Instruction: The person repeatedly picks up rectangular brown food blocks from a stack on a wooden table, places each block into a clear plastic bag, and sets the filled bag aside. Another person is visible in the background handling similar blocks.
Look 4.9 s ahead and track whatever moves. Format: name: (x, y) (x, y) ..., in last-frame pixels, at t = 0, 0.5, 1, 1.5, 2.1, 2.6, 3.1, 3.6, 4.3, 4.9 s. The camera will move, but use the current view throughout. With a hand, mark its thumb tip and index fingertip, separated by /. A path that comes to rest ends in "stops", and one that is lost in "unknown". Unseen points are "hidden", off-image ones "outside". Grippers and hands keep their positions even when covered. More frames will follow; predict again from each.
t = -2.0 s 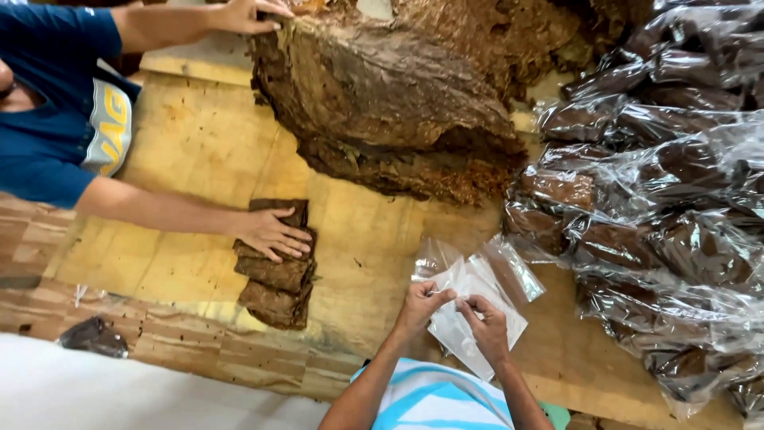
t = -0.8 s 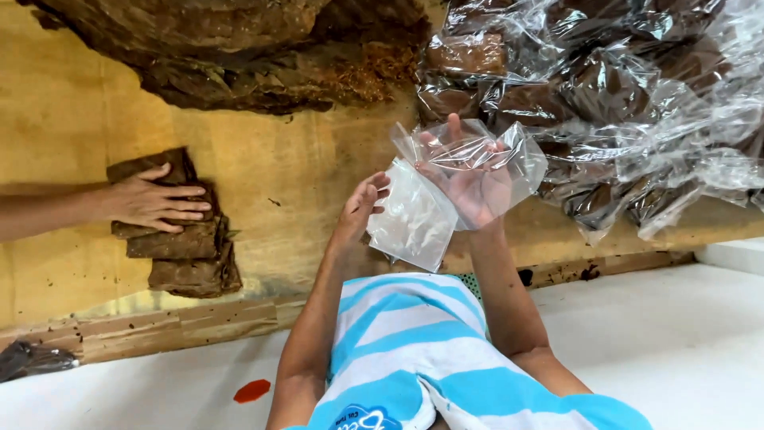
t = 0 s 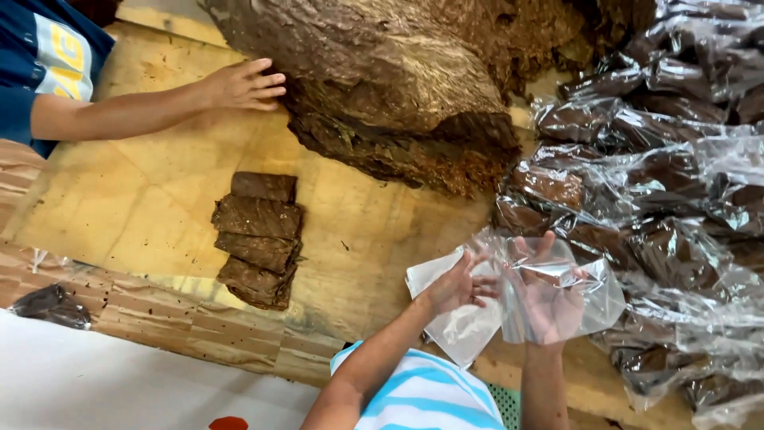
clear plastic bag: (555, 290) (529, 285) (522, 291) (501, 290) (487, 288) (441, 279) (432, 283) (430, 281) (384, 235) (398, 266)
left hand: (466, 246)/(488, 253) (458, 268)/(473, 222) (426, 283)/(424, 279) (442, 285)/(454, 256) (411, 259)/(408, 255) (396, 249)/(391, 250) (386, 243)/(386, 246) (376, 239)/(375, 247) (422, 244)/(417, 246) (434, 292)/(437, 282)
right hand: (583, 270)/(577, 276) (559, 263)/(562, 273) (588, 270)/(561, 257) (551, 261)/(519, 257) (557, 280)/(540, 285) (522, 300)/(487, 285) (492, 296)/(488, 297) (491, 290)/(486, 303) (451, 279)/(442, 275) (443, 283)/(442, 288)

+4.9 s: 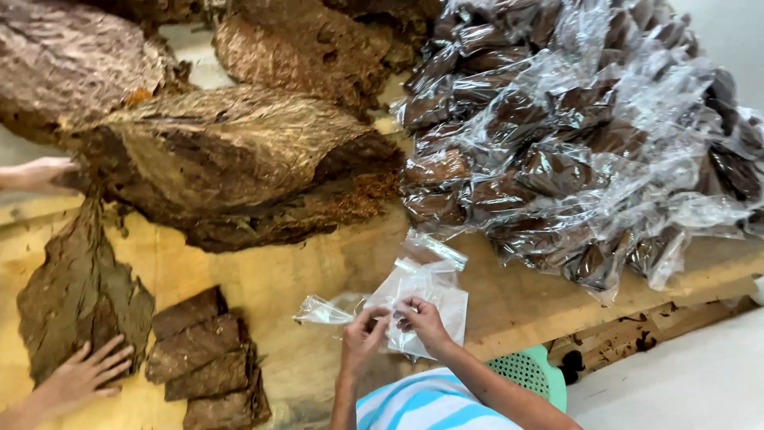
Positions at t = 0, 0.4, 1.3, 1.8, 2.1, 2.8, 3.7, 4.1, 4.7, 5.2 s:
clear plastic bag: (346, 315) (355, 321) (359, 318) (353, 320) (352, 306) (360, 299) (378, 311) (358, 308) (425, 281) (442, 263)
left hand: (388, 319)/(387, 309) (389, 313)/(386, 314) (383, 301)/(377, 316) (388, 303)/(384, 309) (383, 300)/(374, 297) (364, 312)/(365, 311) (367, 310)/(368, 304) (366, 309)/(371, 307) (262, 341)/(255, 339) (187, 353)/(208, 370)
right hand: (395, 305)/(397, 309) (389, 318)/(391, 323) (388, 315)/(402, 322) (391, 319)/(400, 318) (396, 298)/(402, 305) (415, 278)/(411, 287) (409, 295)/(413, 302) (397, 308)/(403, 304) (445, 287)/(452, 269) (478, 275)/(485, 263)

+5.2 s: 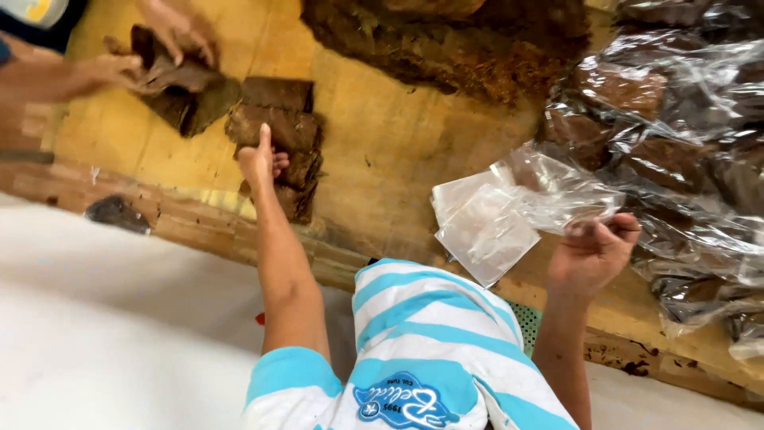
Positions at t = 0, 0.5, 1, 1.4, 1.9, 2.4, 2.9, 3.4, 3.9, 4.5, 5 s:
clear plastic bag: (561, 191) (534, 197) (535, 196) (499, 198) (506, 203) (510, 188) (507, 196) (515, 188) (515, 192) (484, 175) (465, 163)
folded brown leaf block: (275, 129) (271, 120) (271, 127) (424, 179) (434, 173) (450, 196) (444, 212) (450, 207) (443, 228) (439, 222) (437, 194)
left hand: (266, 126)/(276, 152) (284, 116)/(270, 136) (284, 126)/(263, 140) (420, 200)/(410, 175) (430, 198)/(429, 179) (443, 218)/(443, 181) (438, 219)/(446, 204) (437, 220)/(443, 183) (443, 230)/(450, 197) (450, 222)/(440, 186) (443, 204)/(426, 177)
right hand: (591, 227)/(611, 219) (505, 202)/(516, 196) (536, 201)/(536, 201) (490, 207)/(475, 186) (492, 197)/(495, 189) (512, 163)/(512, 152) (498, 166)/(498, 157) (509, 161)/(507, 156) (476, 191)/(470, 194) (472, 210)/(472, 199) (455, 221)/(458, 222)

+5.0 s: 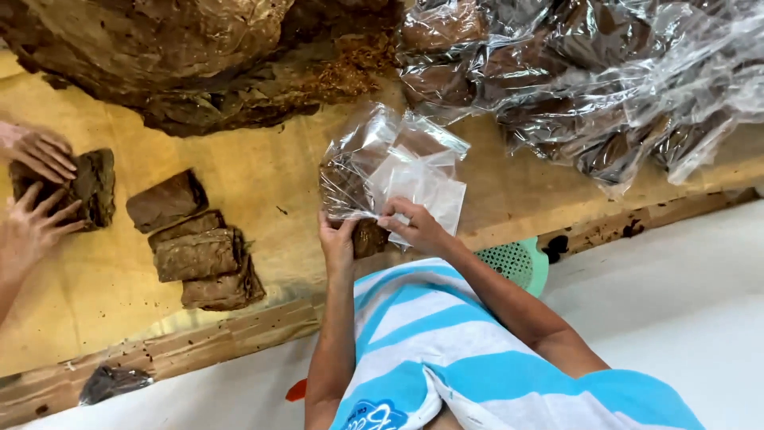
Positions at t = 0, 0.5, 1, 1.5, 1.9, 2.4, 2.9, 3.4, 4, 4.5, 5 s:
clear plastic bag: (358, 165) (367, 168) (374, 155) (365, 163) (347, 165) (356, 163) (368, 162) (340, 150) (362, 166) (357, 193) (349, 209)
folded brown leaf block: (353, 203) (372, 210) (370, 195) (359, 193) (340, 176) (360, 179) (368, 172) (346, 164) (363, 167) (360, 173) (351, 182)
left hand: (364, 209)/(337, 194) (343, 201)/(344, 201) (362, 212)/(361, 195) (352, 202)/(360, 196) (332, 192)/(334, 184) (372, 216)/(371, 191) (378, 208)/(371, 179) (366, 192)/(342, 163) (347, 181)/(356, 175) (343, 179)/(355, 174) (356, 188)/(337, 167)
right hand: (379, 218)/(382, 217) (375, 208)/(372, 203) (380, 182)/(384, 177) (381, 193)/(385, 194) (368, 230)/(376, 233) (365, 205)/(377, 179) (367, 220)/(366, 216) (361, 228)/(360, 213) (379, 222)/(381, 223) (362, 264)/(366, 261) (364, 276)/(366, 274)

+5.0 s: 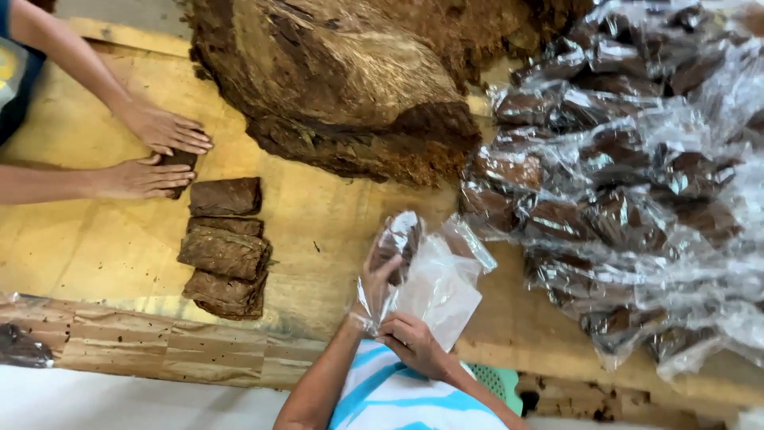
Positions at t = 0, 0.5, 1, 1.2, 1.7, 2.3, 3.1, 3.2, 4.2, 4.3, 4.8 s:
clear plastic bag: (388, 269) (378, 272) (377, 304) (410, 280) (683, 189) hidden hidden hidden hidden hidden hidden
folded brown leaf block: (395, 247) (400, 263) (407, 312) (426, 294) (681, 190) hidden hidden hidden hidden hidden hidden
clear plastic bag: hidden hidden hidden hidden (443, 289) (435, 286) (442, 273) (436, 259) (411, 271) (407, 270) (400, 268)
left hand: (399, 254)/(388, 230) (374, 275)/(377, 241) (387, 318)/(402, 299) (364, 253)/(369, 235) (340, 244)/(345, 238) (365, 260)/(367, 252) (403, 284)/(402, 257) (408, 290)/(406, 251) (378, 256)/(375, 255) (376, 256)/(372, 255) (366, 250)/(362, 251)
right hand: (380, 334)/(382, 333) (431, 265)/(439, 244) (413, 328)/(408, 318) (433, 308)/(428, 296) (658, 197)/(660, 208) (428, 306)/(447, 276) (476, 267)/(462, 266) (475, 265)/(462, 267) (475, 283)/(464, 282) (483, 282)/(465, 279) (465, 281)/(465, 281)

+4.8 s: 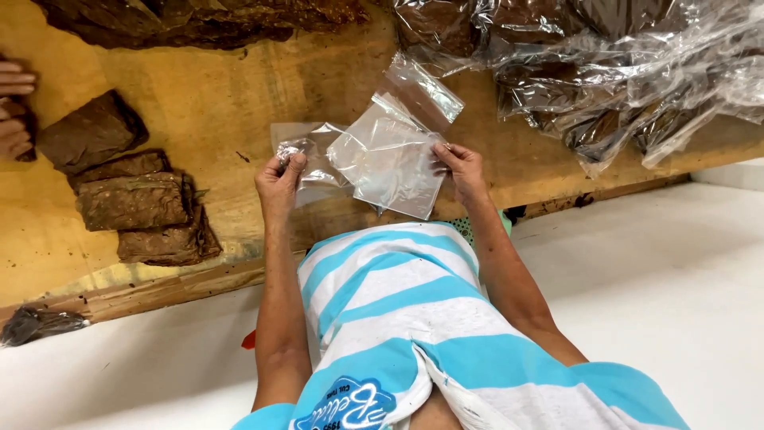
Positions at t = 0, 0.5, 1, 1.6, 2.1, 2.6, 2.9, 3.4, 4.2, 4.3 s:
folded brown leaf block: (91, 131) (91, 131) (91, 131) (91, 131) (91, 131) (104, 135) (116, 130) (288, 156) (362, 161) (360, 164)
clear plastic bag: (355, 161) (304, 171) (302, 180) (348, 161) (376, 149) (395, 181) (407, 163) (449, 64) (399, 107) (391, 105)
left hand: (307, 153)/(304, 155) (369, 164)/(364, 157) (374, 174)/(367, 171) (359, 160)/(359, 159) (312, 138)/(308, 130) (101, 133)/(78, 100) (102, 139)/(95, 117) (294, 156)/(281, 137) (361, 170)/(364, 144) (361, 172)/(364, 147)
right hand: (436, 146)/(436, 145) (388, 166)/(392, 168) (388, 165)/(381, 167) (383, 177)/(393, 171) (405, 150)/(407, 146) (419, 183)/(420, 175) (439, 162)/(441, 153) (441, 104)/(455, 96) (365, 131)/(367, 129) (361, 138)/(362, 133)

